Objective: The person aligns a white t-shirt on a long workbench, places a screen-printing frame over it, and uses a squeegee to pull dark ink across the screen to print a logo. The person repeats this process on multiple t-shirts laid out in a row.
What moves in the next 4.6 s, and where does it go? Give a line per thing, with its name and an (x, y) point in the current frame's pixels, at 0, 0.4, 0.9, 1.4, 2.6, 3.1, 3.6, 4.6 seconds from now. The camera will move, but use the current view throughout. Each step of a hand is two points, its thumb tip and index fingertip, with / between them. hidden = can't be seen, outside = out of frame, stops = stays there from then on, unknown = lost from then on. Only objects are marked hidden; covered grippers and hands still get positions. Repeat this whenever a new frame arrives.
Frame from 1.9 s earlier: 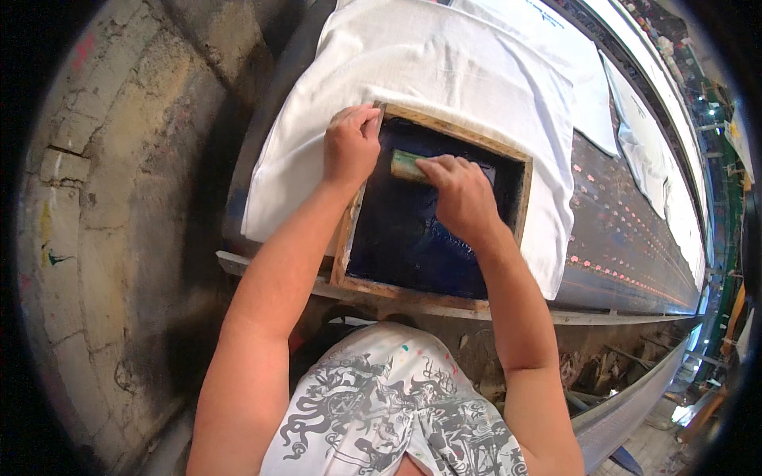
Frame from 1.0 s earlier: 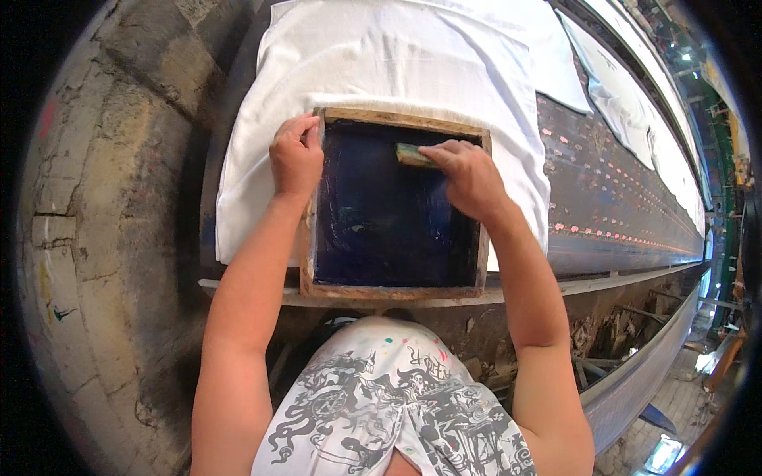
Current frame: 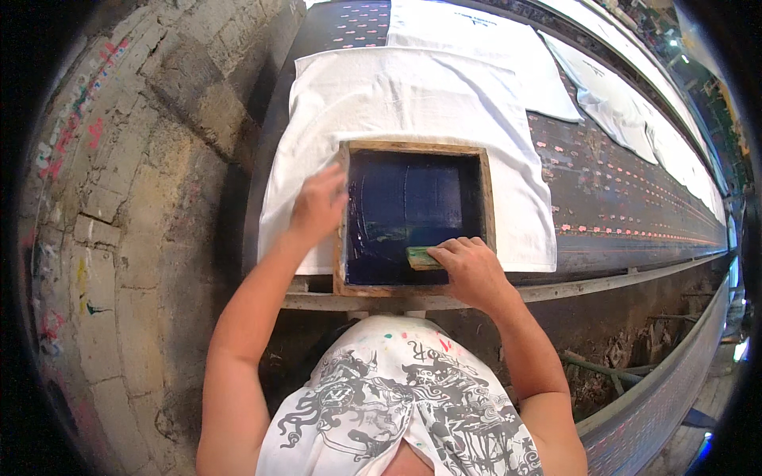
green wooden squeegee: (443, 257) (420, 224) (403, 176) (421, 240) (424, 203) (402, 228) (408, 216) (445, 218)
left hand: (339, 195)/(339, 175) (337, 267)/(345, 244) (335, 282)/(344, 254) (332, 289)/(343, 257) (331, 269)/(340, 243) (339, 284)/(343, 246) (339, 281)/(343, 243) (330, 284)/(336, 244)
right hand: (450, 271)/(433, 251) (437, 228)/(419, 217) (415, 187)/(394, 175) (439, 243)/(415, 229) (433, 203)/(417, 196) (417, 240)/(392, 223) (426, 215)/(405, 207) (462, 227)/(437, 222)

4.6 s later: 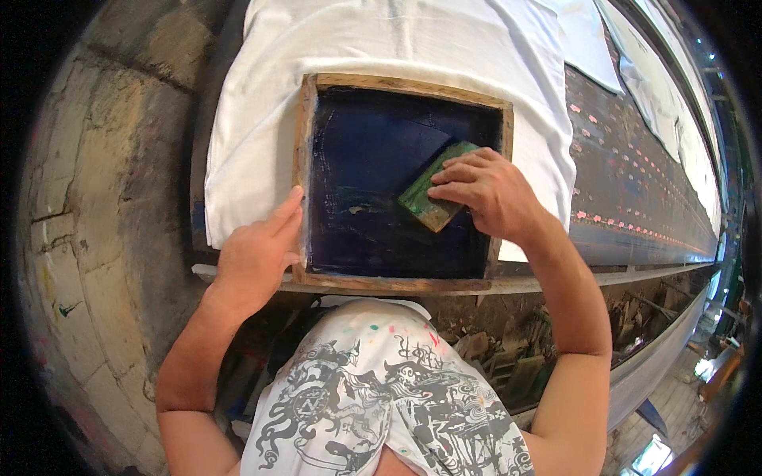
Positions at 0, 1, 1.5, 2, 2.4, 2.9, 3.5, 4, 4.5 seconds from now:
green wooden squeegee: (443, 186) (394, 138) (384, 229) (403, 112) (390, 170) (447, 213) (422, 183) (389, 134) (412, 181)
left hand: (290, 261)/(296, 212) (299, 254)/(302, 209) (302, 251)/(304, 206) (301, 255)/(304, 212) (299, 258)/(303, 212) (294, 262)/(300, 213) (304, 254)/(309, 205) stops
right hand: (464, 201)/(431, 190) (406, 158)/(373, 135) (402, 241)/(374, 218) (424, 126)/(392, 103) (417, 181)/(383, 169) (467, 232)/(442, 209) (451, 195)/(419, 173) (413, 149)/(377, 126) (439, 192)/(404, 170)

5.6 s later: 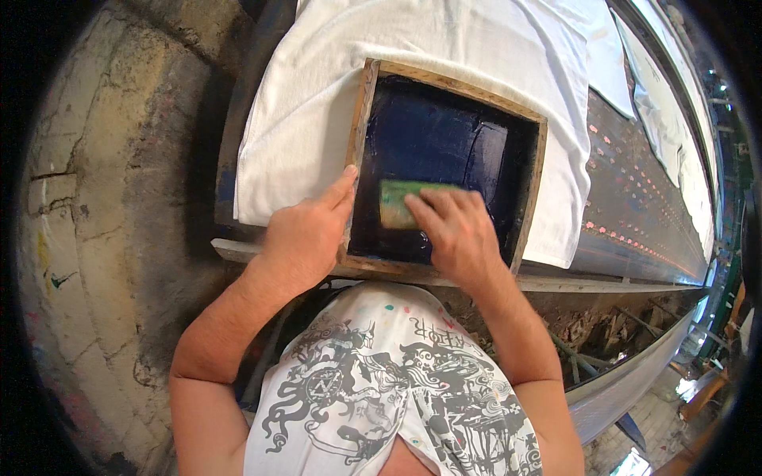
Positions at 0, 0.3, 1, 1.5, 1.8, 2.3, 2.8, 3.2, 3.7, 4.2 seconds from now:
green wooden squeegee: (421, 205) (439, 157) (463, 170) (468, 222) (452, 141) (433, 187) (424, 153) (471, 199) (460, 234) (465, 239)
left hand: (334, 240)/(346, 192) (336, 234)/(348, 187) (327, 241)/(338, 193) (325, 236)/(339, 189) (331, 232)/(343, 185) (335, 229)/(345, 188) (329, 240)/(341, 191) (326, 240)/(340, 189) (349, 214)/(354, 180) (358, 195)/(369, 174)
right hand: (433, 221)/(414, 195) (466, 172)/(438, 151) (490, 173)/(462, 165) (485, 240)/(472, 218) (476, 158)/(450, 137) (459, 196)/(429, 174) (454, 157)/(425, 149) (495, 215)/(474, 196) (475, 262)/(463, 234) (502, 236)/(526, 213)

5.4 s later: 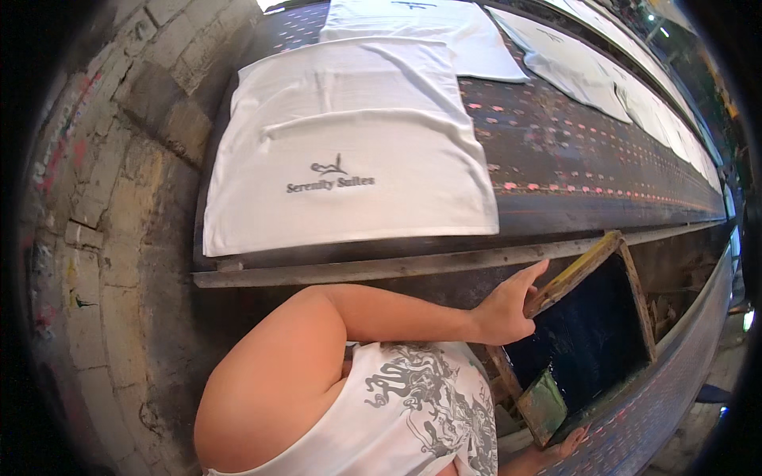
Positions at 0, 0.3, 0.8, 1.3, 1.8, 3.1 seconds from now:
wooden screen-printing frame: (574, 339) (617, 347) (652, 317) (676, 331) (698, 295) (714, 250)
green wooden squeegee: (542, 406) (575, 398) (617, 359) (650, 363) (681, 320) (708, 265)
left hand: (527, 318)/(546, 282) (588, 337)/(594, 290) (634, 293)/(624, 276) (675, 308)/(667, 300) (689, 278)/(686, 271) (709, 240)/(707, 235)
right hand: (576, 428)/(588, 421) (603, 426)/(610, 416) (643, 381)/(646, 377) (664, 384)/(663, 385) (695, 336)/(695, 337) (717, 273)/(715, 275)

